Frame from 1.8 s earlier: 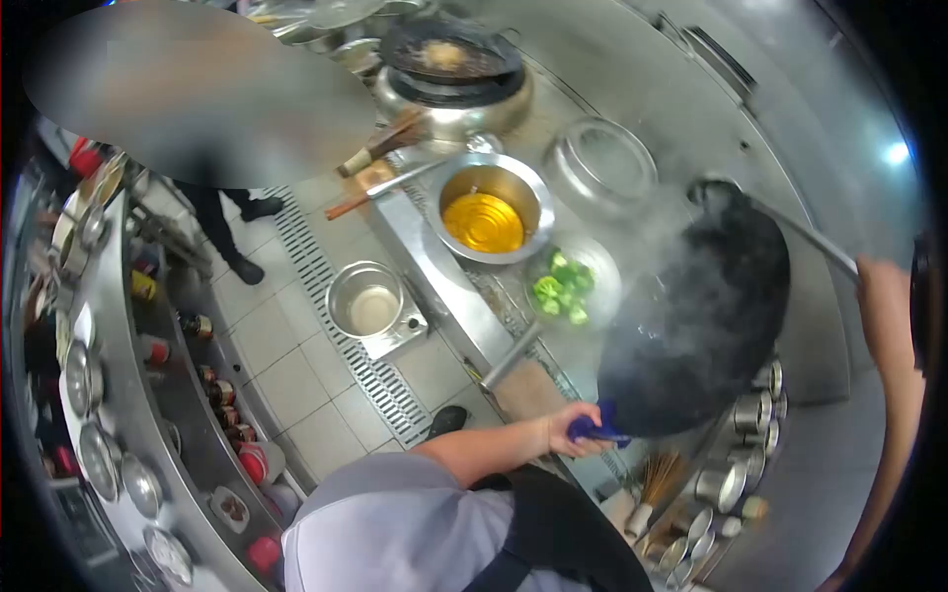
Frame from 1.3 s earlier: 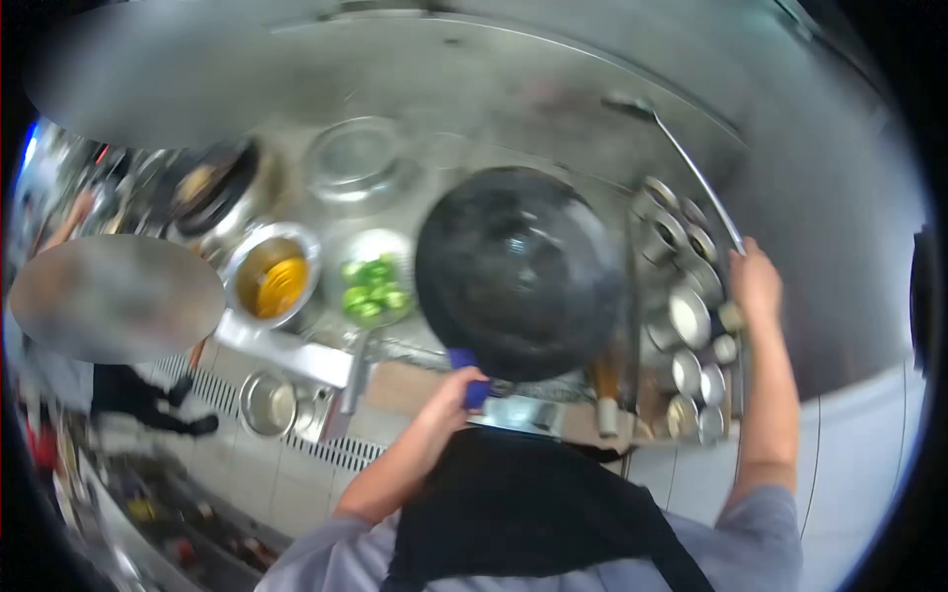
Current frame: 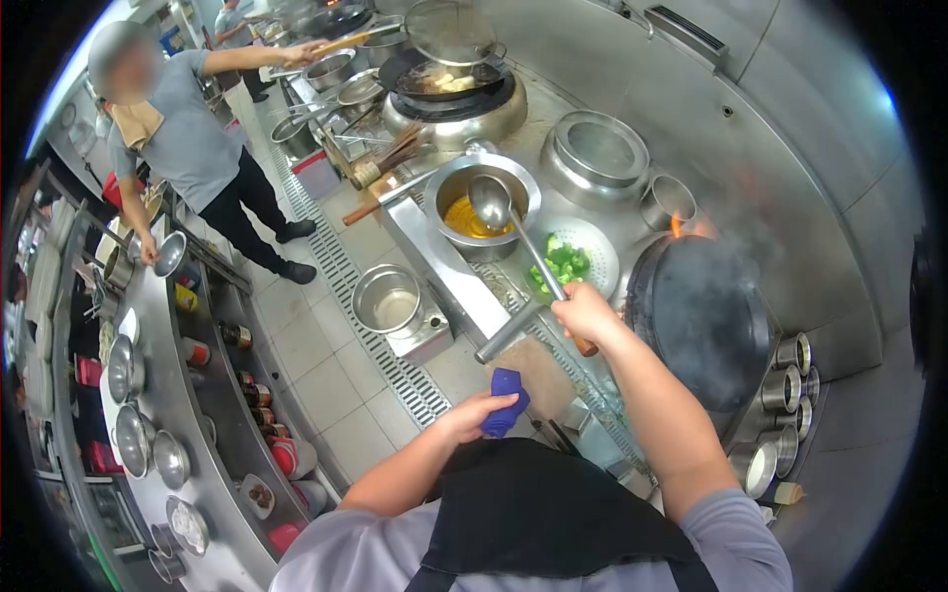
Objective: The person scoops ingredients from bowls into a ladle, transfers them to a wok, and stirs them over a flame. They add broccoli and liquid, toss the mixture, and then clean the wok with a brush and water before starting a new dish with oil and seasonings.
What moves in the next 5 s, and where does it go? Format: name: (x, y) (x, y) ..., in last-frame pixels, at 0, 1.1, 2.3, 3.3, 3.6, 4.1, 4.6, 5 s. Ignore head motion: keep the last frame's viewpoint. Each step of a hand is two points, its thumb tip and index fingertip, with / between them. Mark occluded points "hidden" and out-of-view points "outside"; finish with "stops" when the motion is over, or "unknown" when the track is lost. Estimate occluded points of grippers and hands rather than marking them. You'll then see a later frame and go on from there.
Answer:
long steel ladle with wooden handle: (533, 255) (783, 480) (801, 496) (733, 508) outside outside outside outside
blue cloth: (504, 403) (613, 417) (641, 418) (565, 385) (552, 415) hidden hidden hidden
left hand: (514, 393)/(520, 397) (620, 407)/(610, 418) (637, 384)/(646, 404) (564, 396)/(553, 373) (575, 393)/(576, 364) outside unknown
right hand: (556, 306)/(558, 311) (738, 523)/(735, 521) (787, 528)/(782, 522) (668, 572)/(674, 556) outside outside outside outside

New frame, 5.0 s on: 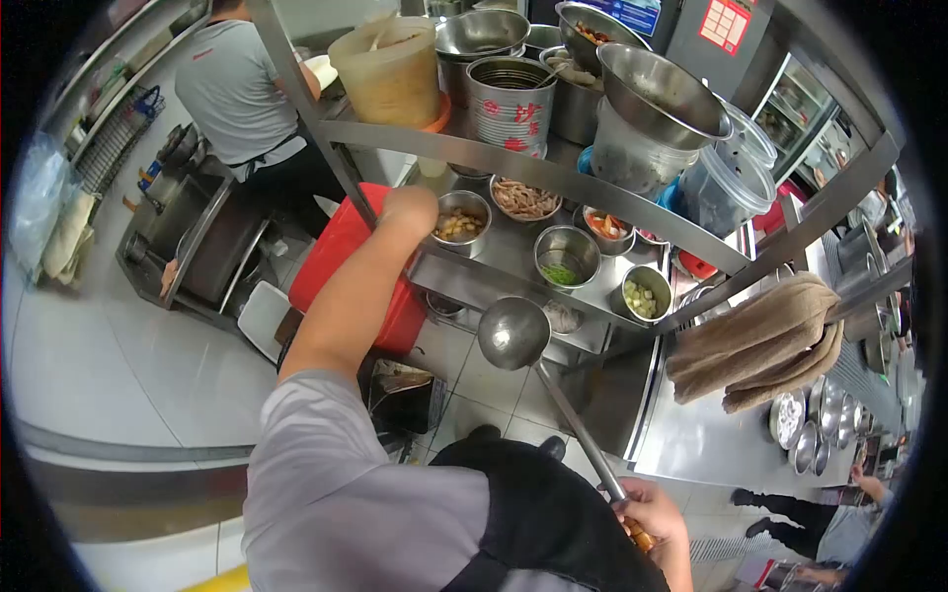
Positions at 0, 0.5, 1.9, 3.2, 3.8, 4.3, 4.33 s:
long steel ladle with wooden handle: (567, 414) (556, 413) (558, 410) outside outside outside outside
pinch of yellowish chopped aromatics: hidden hidden (519, 317) (722, 573) hidden hidden hidden
left hand: (426, 209)/(422, 210) (453, 229)/(448, 231) (466, 254)/(460, 254) (658, 508)/(658, 493) (630, 538)/(631, 528) (639, 515)/(639, 510) (642, 520)/(642, 517)
right hand: (615, 508)/(602, 492) (586, 519)/(576, 499) (587, 506)/(567, 488) outside outside outside outside

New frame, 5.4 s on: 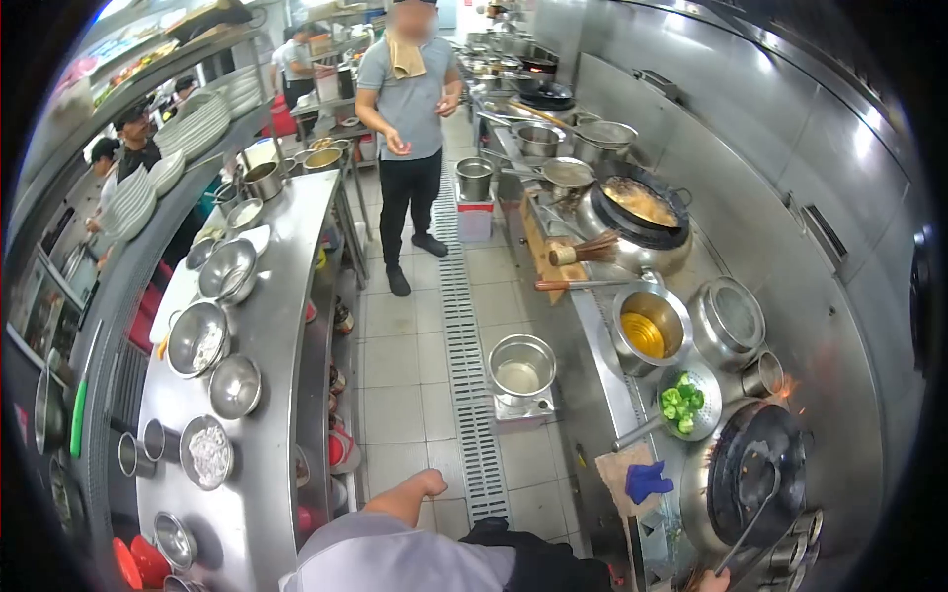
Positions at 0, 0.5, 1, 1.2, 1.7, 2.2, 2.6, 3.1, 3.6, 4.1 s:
long steel ladle with wooden handle: (752, 521) (768, 534) (784, 548) (791, 554) outside outside outside outside outside outside

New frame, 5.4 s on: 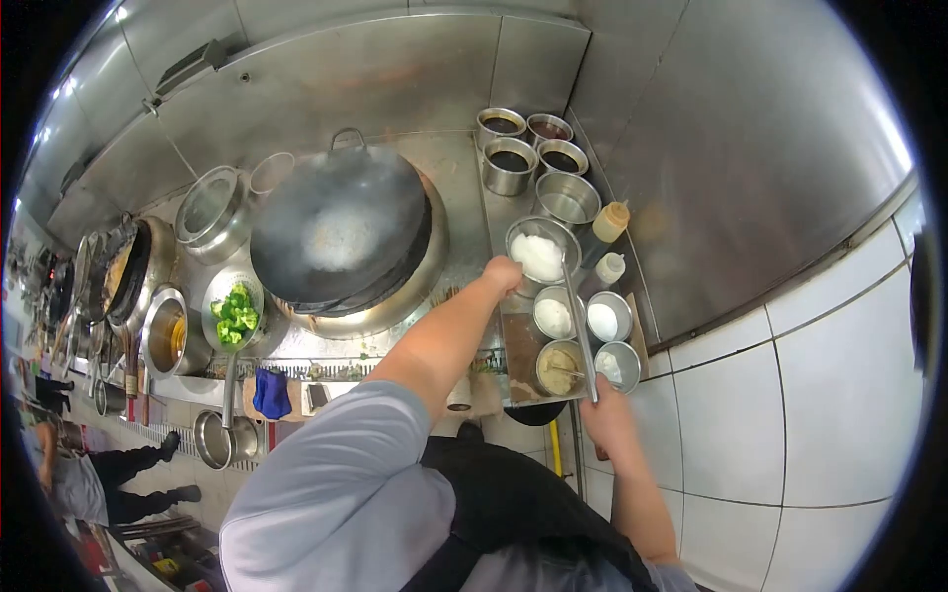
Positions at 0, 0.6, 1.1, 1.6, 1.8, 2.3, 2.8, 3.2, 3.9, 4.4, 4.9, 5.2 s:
long steel ladle with wooden handle: (576, 314) (592, 302) (592, 306) (595, 310) (594, 314) (470, 285) (338, 281) (318, 286) (347, 281) (324, 285) (348, 259) (356, 289)
perforated steel strainer with handle: (233, 309) (233, 309) (233, 309) (233, 309) (233, 309) (233, 309) (233, 309) (230, 310) (212, 305) (212, 269) (243, 201) (199, 265)
broccoli florets: (234, 314) (234, 314) (234, 314) (234, 314) (234, 314) (234, 314) (234, 314) (229, 318) (201, 316) (191, 285) (291, 257) (294, 251)
left hand: (520, 263)/(520, 279) (513, 256)/(515, 274) (457, 339)/(458, 344) (410, 391)/(412, 394) (400, 404)/(402, 406) (332, 410)/(338, 411) (226, 440)/(230, 441) (219, 415)/(230, 420) (216, 402)/(216, 403) (207, 393)/(211, 389) (213, 340)/(205, 328) (206, 376)/(206, 376)
right hand: (591, 400)/(597, 380) (601, 385)/(598, 370) (600, 383)/(595, 379) (610, 379)/(603, 369) (613, 379)/(605, 369) (526, 347)/(503, 341) (359, 328)/(363, 327) (341, 324)/(344, 325) (358, 328)/(362, 329) (349, 332)/(354, 331) (367, 332)/(374, 314) (377, 358)/(383, 339)

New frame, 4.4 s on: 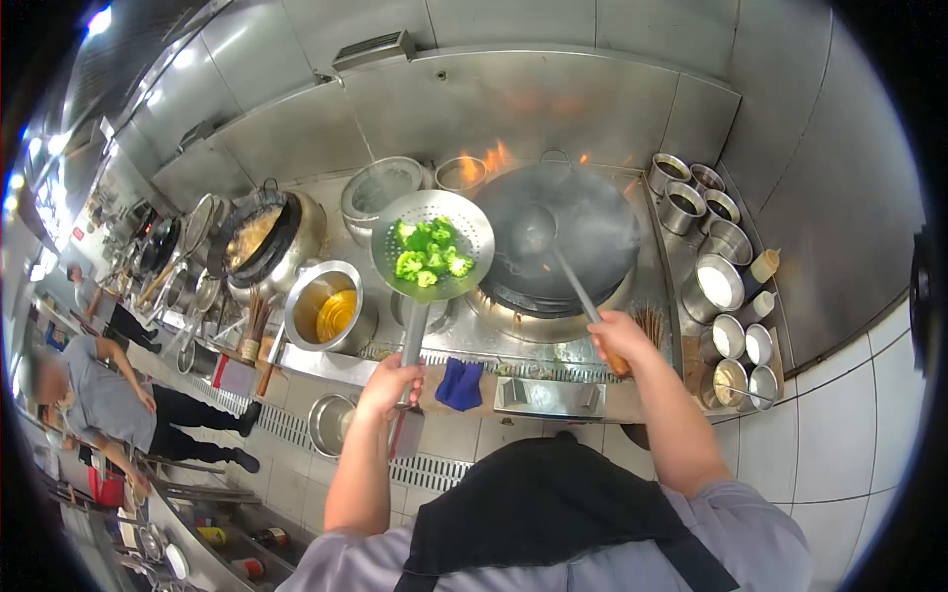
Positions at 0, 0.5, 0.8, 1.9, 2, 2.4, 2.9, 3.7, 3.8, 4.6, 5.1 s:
large black wok: (551, 237) (551, 237) (551, 237) (551, 237) (551, 237) (551, 237) (553, 234) (550, 255) (551, 251) (552, 243) (540, 277)
long steel ladle with wooden handle: (573, 281) (608, 261) (607, 289) (627, 289) (637, 271) (594, 281) (628, 316) (625, 321) (624, 313) (617, 322) (614, 299)
blue cloth: (461, 383) (461, 383) (461, 383) (468, 374) (466, 369) (496, 339) (551, 309) (540, 334) (538, 325) (541, 314) (518, 387)
perforated steel strainer with handle: (432, 246) (469, 189) (403, 240) (413, 287) stops
broccoli florets: (431, 252) (548, 249) (552, 245) (526, 237) (529, 231) (521, 245) (533, 239) (548, 252) (556, 257) (541, 245) (535, 224)
left hand: (424, 368)/(424, 365) (438, 315)/(423, 302) (407, 353)/(405, 353) (470, 375)/(457, 371) (460, 361)/(455, 358) (485, 324)/(502, 320) (553, 293)/(558, 297) (538, 315)/(544, 319) (537, 308)/(543, 314) (541, 302)/(547, 307) (524, 368)/(525, 367)
right hand: (595, 327)/(594, 328) (621, 327)/(620, 313) (622, 351)/(620, 337) (678, 355)/(678, 328) (667, 341)/(670, 316) (626, 347)/(629, 323) (693, 385)/(689, 353) (696, 372)/(680, 336) (689, 364)/(672, 328) (687, 392)/(673, 351) (677, 372)/(667, 330)

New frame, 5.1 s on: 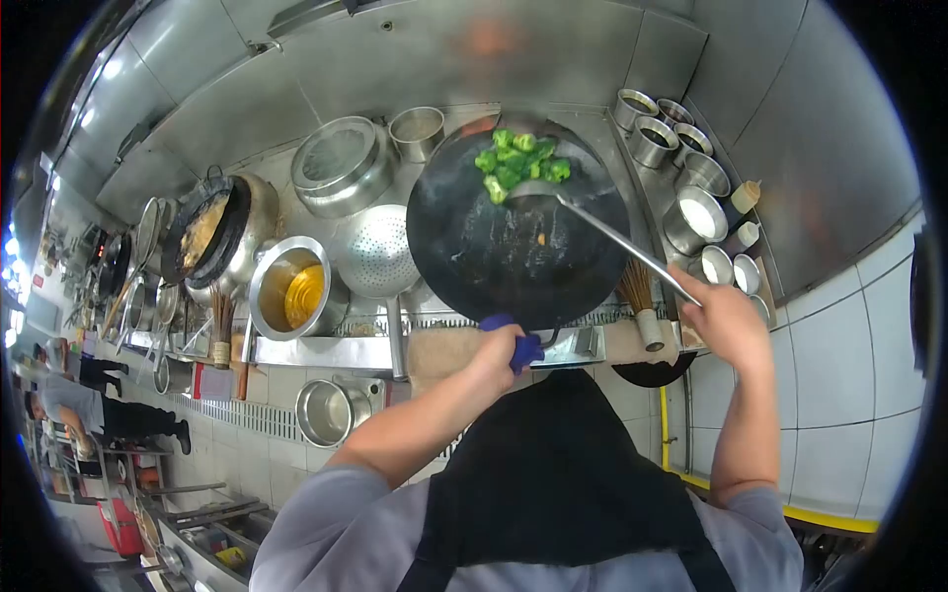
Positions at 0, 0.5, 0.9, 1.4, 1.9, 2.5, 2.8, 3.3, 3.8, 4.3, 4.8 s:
large black wok: (518, 222) (526, 211) (536, 192) (572, 222) (561, 304) outside outside outside outside hidden hidden
long steel ladle with wooden handle: (615, 237) (609, 245) (647, 284) (656, 285) (631, 302) (427, 565) outside outside outside outside outside
blue cloth: (515, 342) (515, 321) (510, 312) (560, 322) (564, 412) outside outside outside outside outside outside
broccoli florets: (520, 161) (510, 157) (535, 177) (577, 230) (546, 305) outside outside outside outside stops
pinch of yellowish chopped aromatics: (541, 238) hidden hidden hidden hidden outside outside outside outside outside outside
left hand: (520, 321)/(519, 319) (518, 302)/(518, 299) (516, 304)/(513, 286) (563, 307)/(561, 308) (565, 397)/(564, 395) outside outside outside outside outside outside
right hand: (690, 309)/(674, 266) (656, 339)/(655, 305) (676, 329)/(671, 315) (708, 316)/(686, 311) (709, 311)/(679, 312) (510, 522)/(477, 531) outside outside outside outside outside

